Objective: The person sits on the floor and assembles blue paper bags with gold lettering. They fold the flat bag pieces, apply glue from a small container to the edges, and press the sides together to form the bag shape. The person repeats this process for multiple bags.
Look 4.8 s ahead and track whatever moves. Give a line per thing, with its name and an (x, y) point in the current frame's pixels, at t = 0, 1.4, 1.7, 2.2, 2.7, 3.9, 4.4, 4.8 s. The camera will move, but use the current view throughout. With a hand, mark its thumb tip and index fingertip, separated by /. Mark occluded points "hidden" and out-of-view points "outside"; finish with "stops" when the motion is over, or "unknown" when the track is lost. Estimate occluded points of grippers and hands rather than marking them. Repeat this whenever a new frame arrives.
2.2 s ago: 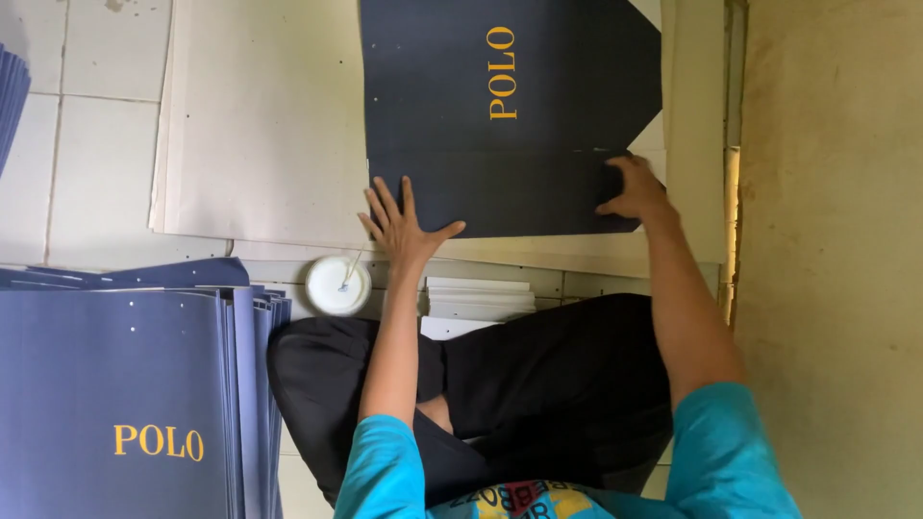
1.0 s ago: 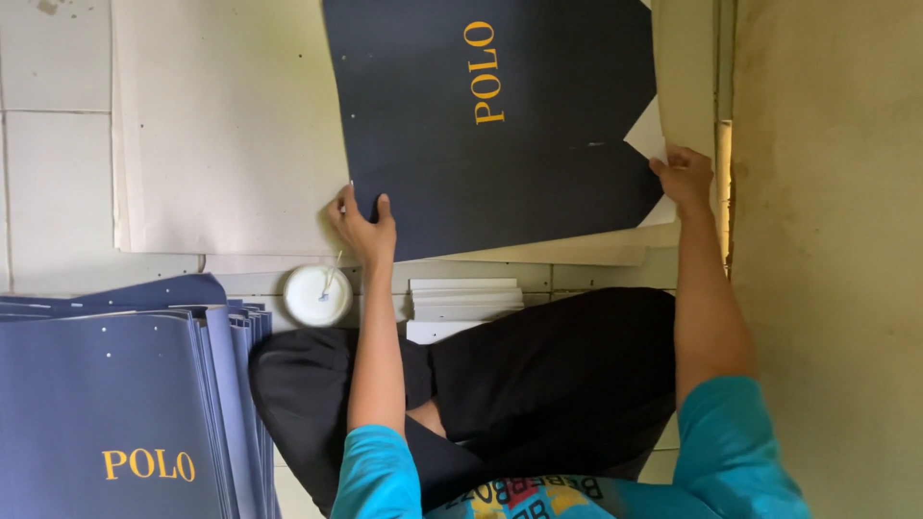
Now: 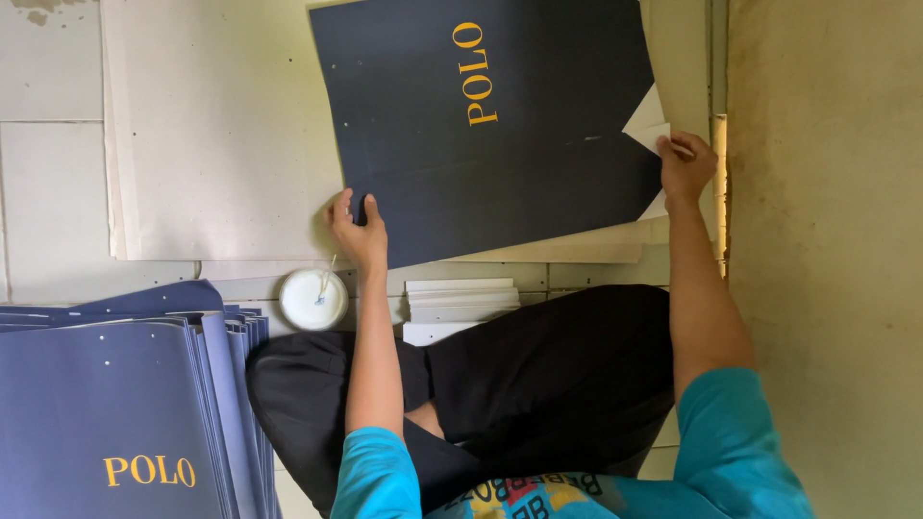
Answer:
right hand: (658, 137)/(669, 131) (687, 195)/(694, 185) (657, 173)/(668, 166) (657, 167)/(665, 160) (658, 155)/(670, 144) (654, 146)/(666, 140) stops

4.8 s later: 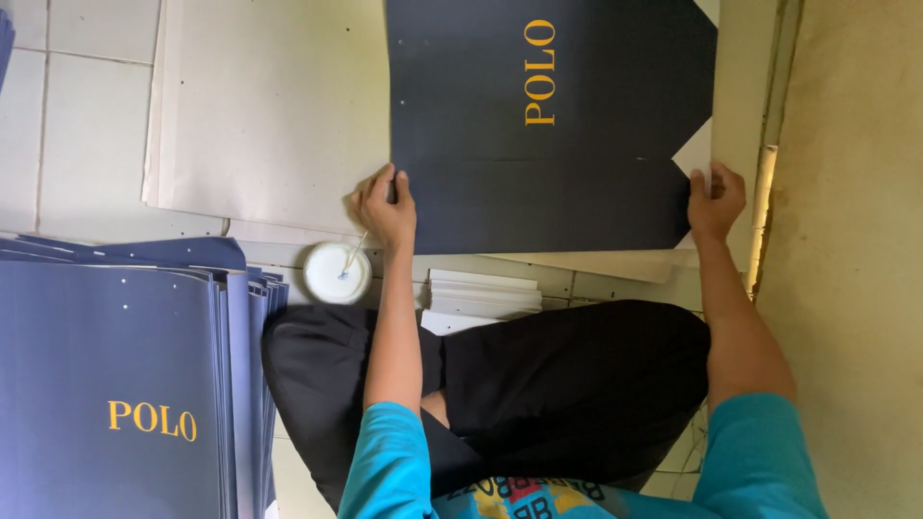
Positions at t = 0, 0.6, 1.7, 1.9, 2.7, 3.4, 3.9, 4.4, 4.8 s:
navy paper bag with gold POLO lettering: (551, 123) (550, 119) (531, 109) stops
left hand: (399, 170)/(391, 166) (434, 179)/(411, 171) (438, 182)/(406, 153) (444, 182)/(406, 152) stops
right hand: (697, 170)/(714, 161) (663, 189)/(690, 159) (628, 187)/(658, 151) (630, 183)/(643, 146) (613, 179)/(619, 148) (622, 170)/(636, 148) (634, 164)/(657, 142) (629, 164)/(619, 147) (628, 165)/(616, 146)

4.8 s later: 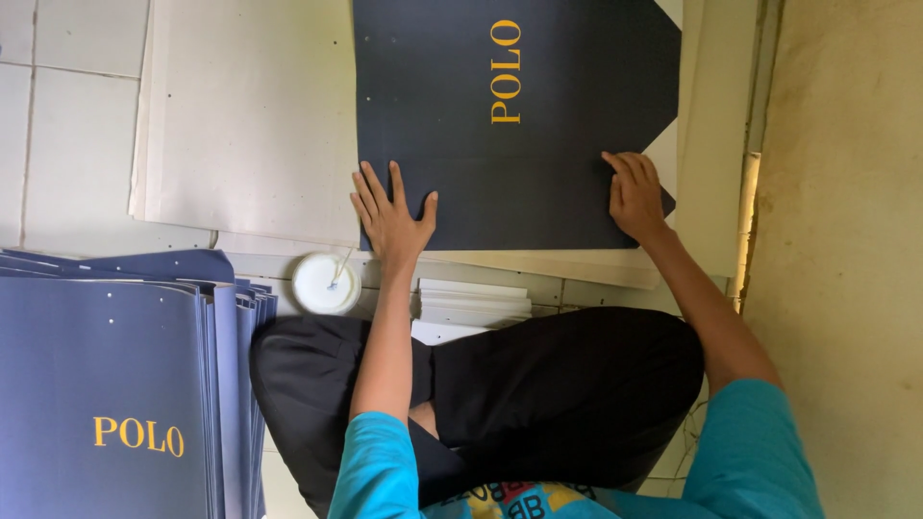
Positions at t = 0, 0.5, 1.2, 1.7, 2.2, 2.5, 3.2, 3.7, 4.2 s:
navy paper bag with gold POLO lettering: (518, 118) (517, 118) (514, 120) (516, 120) (511, 117) (500, 109) (509, 134) (499, 124) (501, 132)
left hand: (435, 193)/(392, 163) (434, 193)/(392, 163) (428, 190)/(387, 165) (465, 221)/(436, 171) (445, 204)/(423, 168) (440, 200)/(416, 165) (511, 266)/(498, 203) (512, 282)/(510, 214) (515, 264)/(514, 218)
right hand: (614, 172)/(602, 153) (616, 171)/(606, 151) (620, 185)/(629, 164) (599, 216)/(628, 161) (480, 252)/(473, 183) (437, 232)/(419, 178) (466, 164)/(468, 126) (380, 83)/(408, 9) (455, 67)/(463, 27)

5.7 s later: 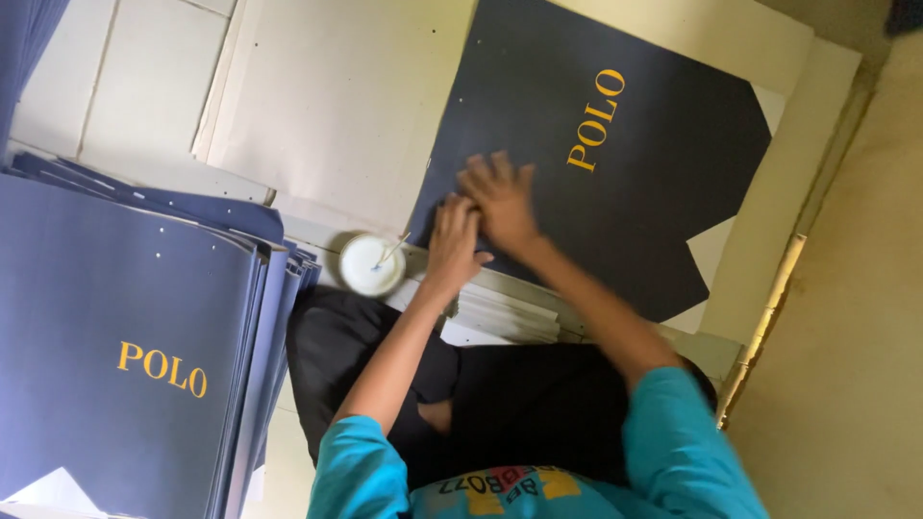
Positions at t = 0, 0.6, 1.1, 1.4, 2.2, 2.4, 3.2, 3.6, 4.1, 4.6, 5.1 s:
navy paper bag with gold POLO lettering: (594, 159) (589, 155) (576, 131) (574, 132) (580, 131) (583, 131) (581, 133) (582, 136) (582, 150) (609, 185) (616, 226)
left hand: (489, 261)/(480, 216) (492, 254)/(449, 172) (448, 206)/(448, 177) (462, 190)/(442, 168) (470, 188)/(442, 163) (471, 189)/(444, 163) (490, 201)/(444, 155) (495, 203)/(444, 155) (445, 152)/(416, 128) (444, 166)/(428, 142) (433, 190)/(421, 159)
right hand: (473, 198)/(461, 174) (500, 214)/(507, 184) (457, 201)/(444, 165) (495, 247)/(510, 181) (631, 247)/(688, 202) (554, 228)/(594, 176) (647, 234)/(662, 191) (669, 221)/(714, 198) (693, 212)/(721, 209) (758, 240)/(767, 239) (771, 306)/(798, 290)

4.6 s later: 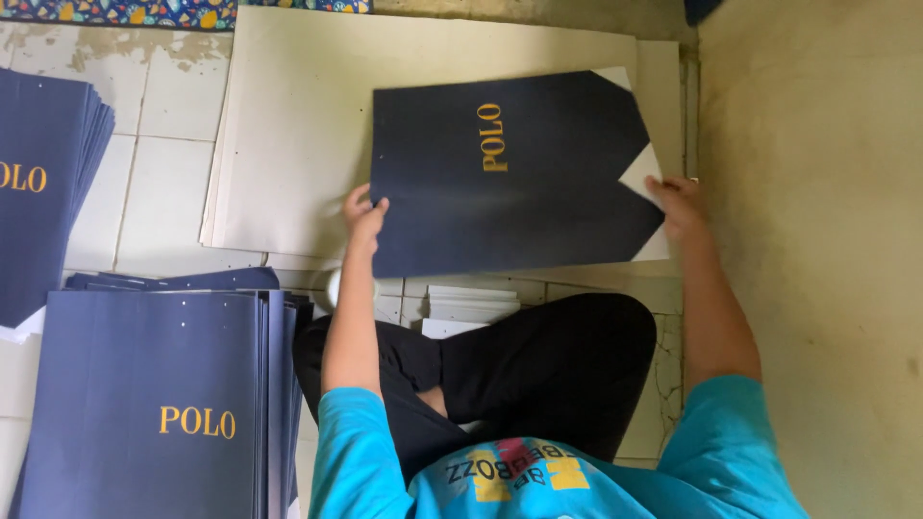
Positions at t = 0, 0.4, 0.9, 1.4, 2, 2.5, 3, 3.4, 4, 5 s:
navy paper bag with gold POLO lettering: (515, 173) (517, 193) (509, 200) (487, 174) (632, 173) (593, 175) (566, 174) (580, 192) (585, 210) (564, 214)
left hand: (388, 198)/(371, 183) (377, 210)/(361, 189) (370, 161)/(362, 159) (486, 54)/(472, 49) (516, 71)/(541, 70) (485, 124)/(505, 107) (483, 134)/(481, 138) (493, 144)/(495, 159) (480, 169)/(504, 177) (490, 184)/(498, 155)
right hand: (639, 178)/(650, 177) (652, 216)/(667, 198) (656, 213)/(664, 212) (572, 258)/(570, 253) (634, 231)/(639, 227) (691, 181)/(717, 120) (735, 99)/(782, 156) (755, 97)/(802, 163) (635, 202)/(674, 151) (589, 240)/(611, 178)

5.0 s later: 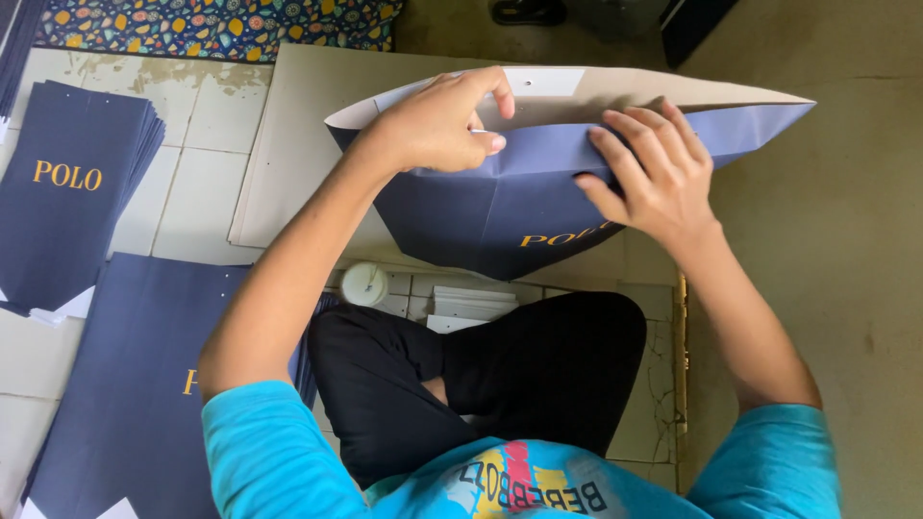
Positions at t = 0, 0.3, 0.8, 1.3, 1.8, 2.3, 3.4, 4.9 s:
navy paper bag with gold POLO lettering: (555, 166) (558, 167) (562, 152) (560, 145) (563, 129) (556, 135) (542, 127) (580, 125)
left hand: (496, 142)/(502, 121) (491, 146)/(502, 132) (494, 154)/(486, 158) (474, 163)/(486, 165) (486, 167)/(494, 169) (448, 165)/(470, 177) (473, 176)/(480, 181) (477, 203)/(446, 167)
right hand: (575, 182)/(592, 135) (488, 207)/(499, 148) (491, 190)/(505, 159) (501, 174)/(504, 162) (510, 175)/(515, 175) (585, 168)/(614, 118) (543, 169)/(570, 178) (508, 186)/(532, 182)

